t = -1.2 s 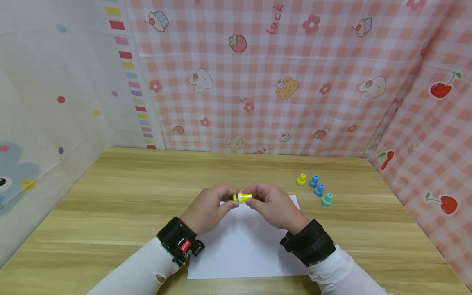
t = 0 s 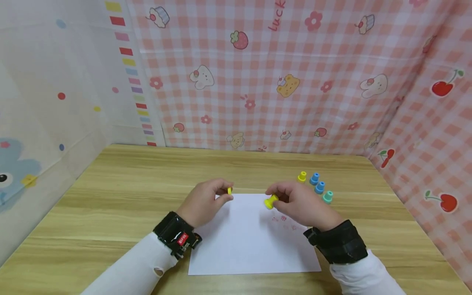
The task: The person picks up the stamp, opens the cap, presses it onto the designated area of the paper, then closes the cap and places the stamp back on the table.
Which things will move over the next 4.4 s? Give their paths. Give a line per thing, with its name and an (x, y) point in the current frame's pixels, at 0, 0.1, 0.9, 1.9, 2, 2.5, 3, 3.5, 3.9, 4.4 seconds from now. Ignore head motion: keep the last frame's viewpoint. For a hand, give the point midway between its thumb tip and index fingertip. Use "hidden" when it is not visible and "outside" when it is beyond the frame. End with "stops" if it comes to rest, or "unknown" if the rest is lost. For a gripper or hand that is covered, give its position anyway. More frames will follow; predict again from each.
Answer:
yellow stamp: (271, 201) (272, 203) (277, 221) (277, 223) (277, 223) (276, 224) (276, 224) (275, 202) (257, 200) (253, 201)
yellow stamp cap: (229, 191) (229, 191) (229, 190) (228, 191) (228, 191) (230, 192) (229, 191) (232, 194) (240, 198) (243, 201)
left hand: (233, 191) (233, 191) (232, 190) (232, 190) (232, 190) (233, 191) (233, 190) (236, 193) (242, 198) (245, 202)
right hand: (267, 198) (268, 200) (275, 219) (275, 221) (275, 221) (275, 221) (274, 221) (271, 201) (253, 200) (250, 202)

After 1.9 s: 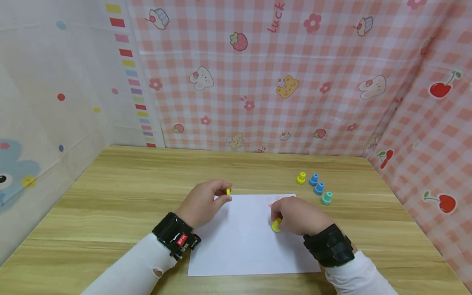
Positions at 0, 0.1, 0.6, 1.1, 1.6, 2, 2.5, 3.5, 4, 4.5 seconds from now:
yellow stamp: (277, 224) (277, 224) (276, 225) (275, 224) (274, 202) (256, 201) (252, 202) (250, 205) (254, 197) (298, 183)
yellow stamp cap: (228, 192) (228, 192) (229, 192) (229, 192) (232, 195) (240, 199) (243, 202) (243, 205) (247, 198) (296, 188)
left hand: (232, 191) (232, 191) (232, 192) (233, 191) (235, 194) (242, 198) (245, 202) (245, 205) (243, 196) (223, 188)
right hand: (275, 222) (275, 222) (275, 222) (274, 222) (270, 202) (253, 201) (249, 203) (246, 206) (252, 197) (293, 180)

